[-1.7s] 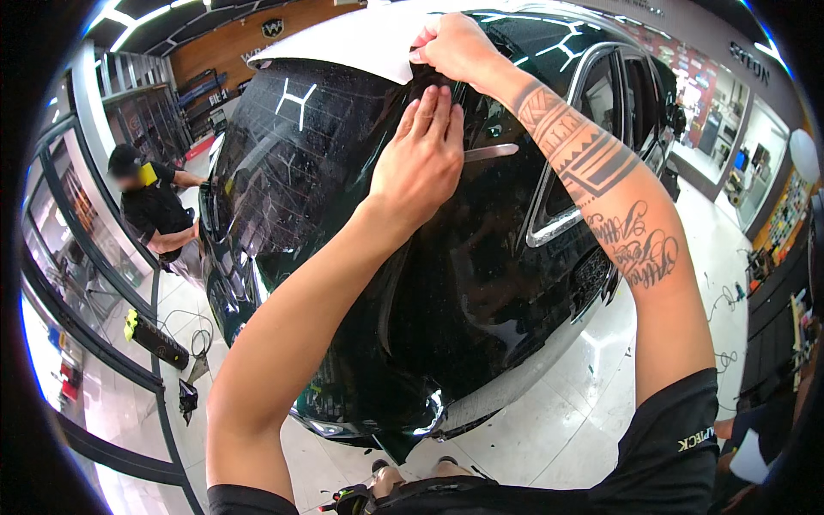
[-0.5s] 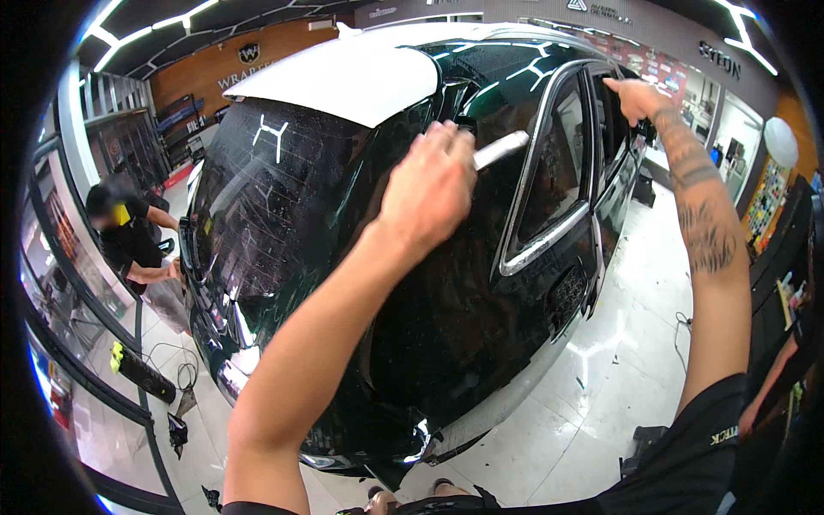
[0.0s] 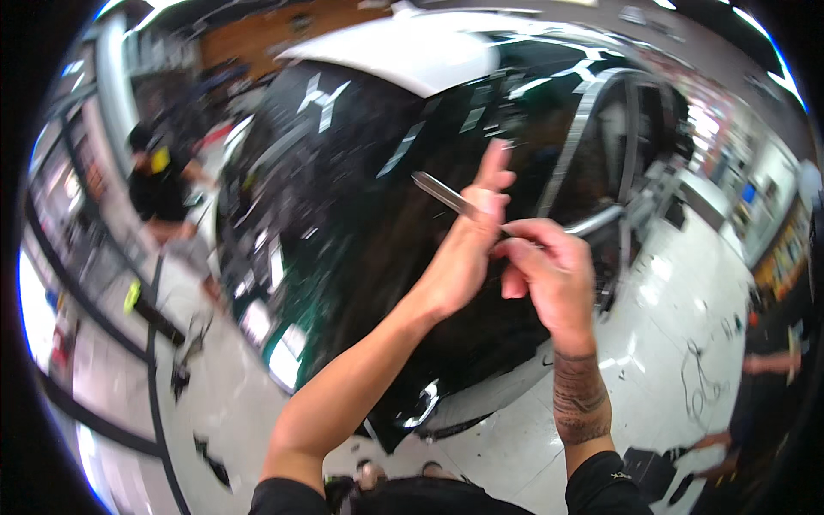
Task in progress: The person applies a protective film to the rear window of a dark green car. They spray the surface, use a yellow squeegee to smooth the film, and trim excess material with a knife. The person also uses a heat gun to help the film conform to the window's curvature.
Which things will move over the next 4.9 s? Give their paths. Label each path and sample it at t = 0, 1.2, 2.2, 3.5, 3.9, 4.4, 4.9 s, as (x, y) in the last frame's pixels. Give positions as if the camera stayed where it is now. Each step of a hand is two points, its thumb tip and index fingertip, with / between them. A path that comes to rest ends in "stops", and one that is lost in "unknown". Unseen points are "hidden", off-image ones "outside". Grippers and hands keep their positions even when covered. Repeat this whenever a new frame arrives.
silver utility knife: (457, 202) hidden (266, 348) (381, 446) hidden hidden hidden
yellow squeegee: hidden hidden hidden (324, 446) (471, 298) (503, 307) (474, 139)
dark green wrap film sheet: (350, 290) (350, 290) (350, 290) (350, 290) (327, 264) (317, 248) (322, 256)
left hand: (484, 191)/(498, 145) (348, 503)/(350, 498) (313, 504)/(311, 502) (301, 446)/(309, 437) (434, 109)/(441, 100) (453, 78)/(442, 77) (434, 66)/(422, 65)
right hand: (510, 241)/(500, 232) outside (292, 390)/(301, 385) (380, 501)/(364, 436) (465, 313)/(459, 297) (501, 317)/(501, 306) (481, 144)/(473, 122)

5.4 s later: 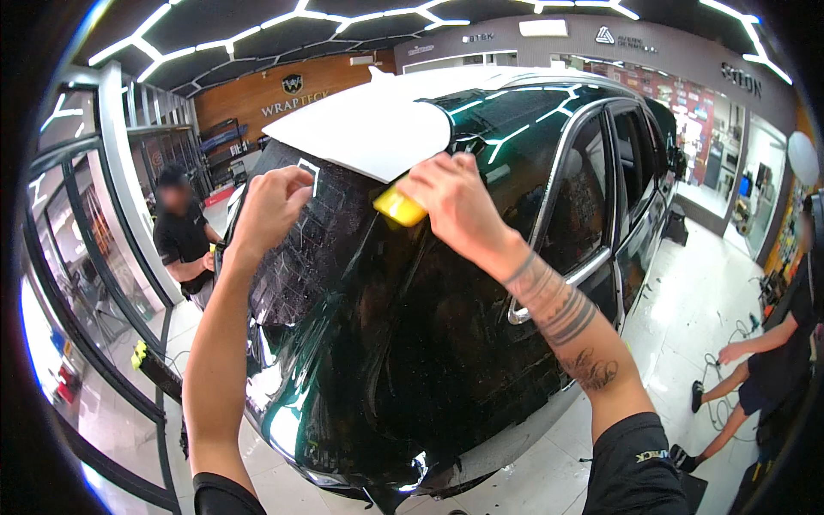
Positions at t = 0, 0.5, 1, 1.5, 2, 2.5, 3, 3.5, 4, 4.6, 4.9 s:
yellow squeegee: (402, 205) (435, 224) (405, 191) (410, 165) (419, 183) (429, 185) (432, 194) (428, 198) (465, 196) (410, 177) (445, 214)
dark green wrap film sheet: (332, 337) (340, 351) (348, 350) (348, 349) (352, 344) (347, 342) (342, 333) (345, 324) (332, 332) stops
left hand: (306, 188)/(307, 178) (376, 192)/(375, 182) (366, 194)/(361, 190) (376, 196)/(365, 194) (377, 196)/(367, 196) (374, 201)/(364, 188) (388, 193)/(395, 139) (380, 192)/(386, 135) (384, 186)/(386, 135) (365, 145)/(369, 130) (380, 197)/(376, 192)
right hand: (416, 197)/(406, 194) (452, 219)/(427, 209) (430, 181)/(403, 178) (425, 158)/(417, 150) (442, 171)/(418, 166) (452, 177)/(420, 169) (452, 188)/(423, 174) (447, 189)/(420, 177) (480, 194)/(453, 183) (433, 162)/(418, 164) (469, 212)/(438, 198)

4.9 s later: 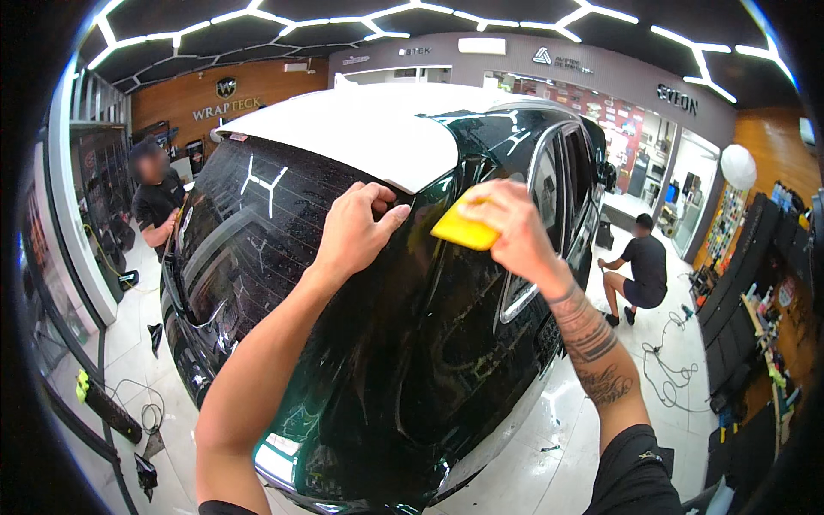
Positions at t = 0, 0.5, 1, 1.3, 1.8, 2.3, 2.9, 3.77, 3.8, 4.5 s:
yellow squeegee: (466, 225) (483, 155) (438, 205) (402, 323) (357, 469) (362, 451) (458, 259) (486, 221) (453, 224) outside
dark green wrap film sheet: (341, 354) (341, 357) (325, 395) stops
left hand: (399, 207)/(388, 201) (388, 199)/(377, 198) (251, 314)/(254, 294) (191, 421)/(198, 410) (197, 482)/(203, 474) outside/(199, 508) outside (210, 513)/(209, 514) outside outside
right hand: (485, 224)/(463, 211) (484, 162)/(478, 151) (446, 217)/(432, 194) (428, 331)/(396, 301) (360, 476)/(342, 459) (372, 458)/(350, 442) (454, 261)/(456, 236) (437, 222)/(447, 218) (441, 210)/(450, 208) outside

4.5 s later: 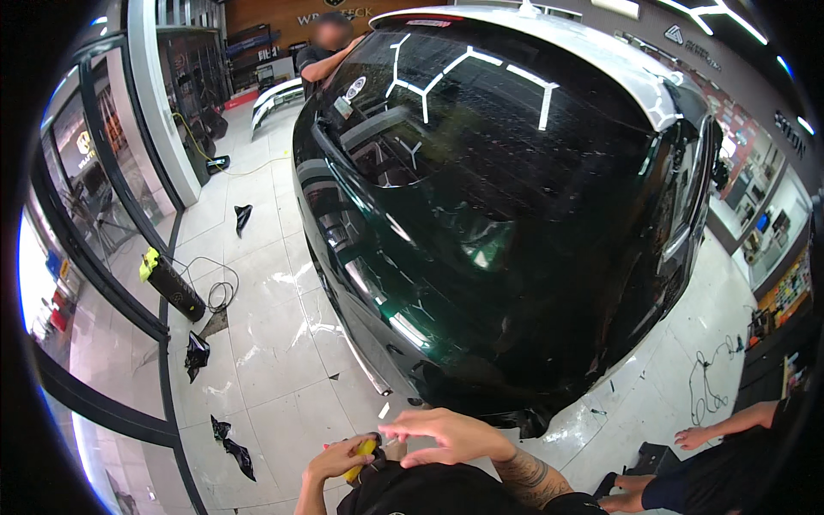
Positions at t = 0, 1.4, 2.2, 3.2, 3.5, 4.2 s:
dark green wrap film sheet: (476, 290) (476, 290) (476, 290) (427, 288) (424, 286) (433, 282)
left hand: (374, 460)/(369, 438) (520, 266)/(534, 216) (431, 227)/(436, 181) (357, 193)/(379, 185) (352, 196)/(362, 183) (365, 195)/(377, 183)
right hand: (403, 466)/(376, 427) (570, 309)/(562, 286) (508, 377)/(505, 357) (327, 418)/(333, 404) (328, 426)/(326, 406) (600, 486)/(631, 457)

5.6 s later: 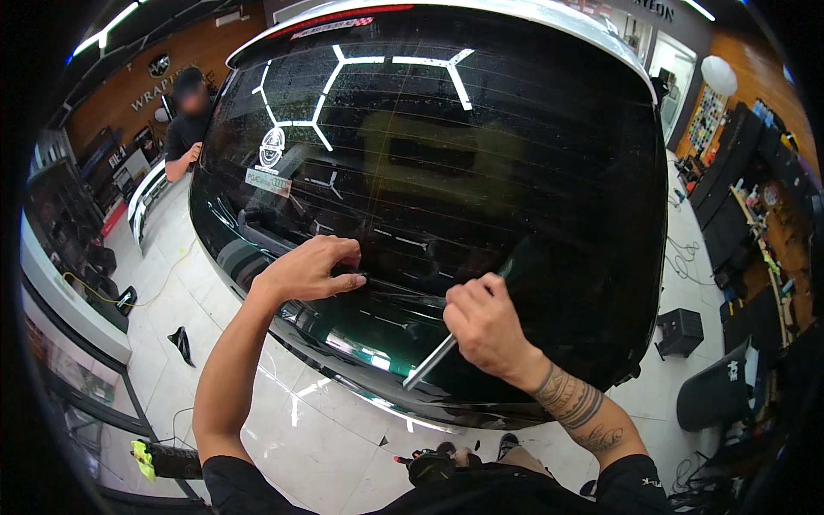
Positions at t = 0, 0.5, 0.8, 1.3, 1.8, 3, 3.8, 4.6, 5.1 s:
silver utility knife: (435, 358) (448, 378) (446, 326) (572, 327) (621, 352) (595, 284) (562, 382) (543, 367) (512, 307)
black rear wiper arm: (303, 257) (340, 285) (333, 296) (312, 270) (198, 274) (163, 241) stops
dark green wrap film sheet: (451, 335) (449, 338) (449, 336) (456, 332) (456, 337) (518, 329) (542, 317) (496, 334) (435, 338)
left hand: (363, 286)/(347, 265) (333, 298)/(329, 277) (330, 309)/(326, 286) (333, 296)/(339, 270) (216, 247)/(216, 262) (498, 265)/(489, 235) (492, 287)/(472, 261) (441, 306)/(429, 266) (356, 275)/(343, 255)
right hand: (455, 321)/(458, 319) (459, 340)/(465, 338) (460, 277)/(462, 281) (557, 295)/(587, 274) (603, 312)/(634, 315) (596, 276)/(601, 266) (580, 354)/(567, 331) (568, 342)/(560, 319) (542, 326)/(531, 312)

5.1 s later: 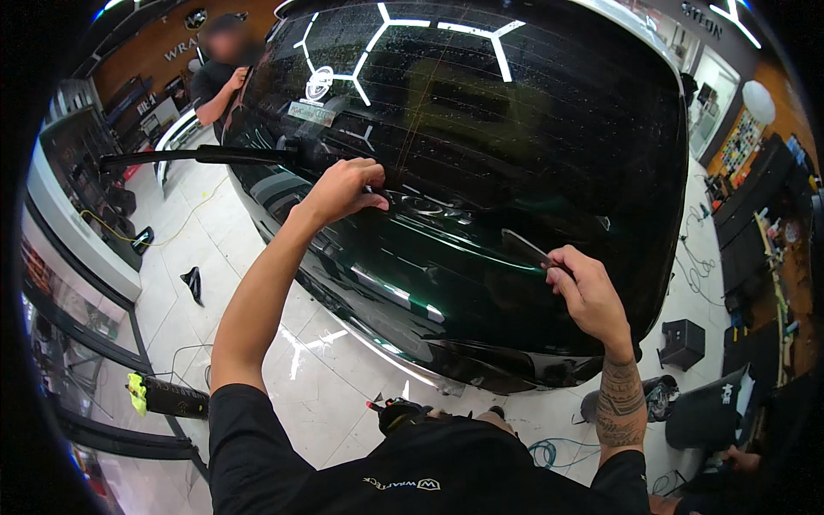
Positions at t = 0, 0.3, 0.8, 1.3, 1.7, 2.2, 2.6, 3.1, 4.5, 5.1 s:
silver utility knife: (529, 248) (461, 225) (426, 215) (428, 215) (425, 215) (421, 213) (411, 210) (425, 216) (491, 240) (510, 248)
dark green wrap film sheet: (451, 277) (444, 279) (435, 274) (435, 272) (439, 275) (442, 275) (437, 276) (439, 279) (457, 281) (495, 294)
left hand: (384, 206)/(374, 185) (393, 206)/(392, 189) (396, 204)/(397, 193) (398, 200)/(398, 192) (395, 198)/(394, 189) (393, 194)/(391, 186) (387, 193)/(385, 186) (386, 191)/(385, 187) (420, 202)/(421, 198) (526, 214)/(509, 198)
right hand: (556, 272)/(546, 257) (497, 249)/(479, 226) (454, 231)/(454, 224) (449, 230)/(451, 227) (452, 235)/(451, 233) (449, 236)/(448, 234) (438, 229)/(436, 229) (451, 230)/(454, 233) (515, 251)/(521, 256) (537, 259)/(539, 263)

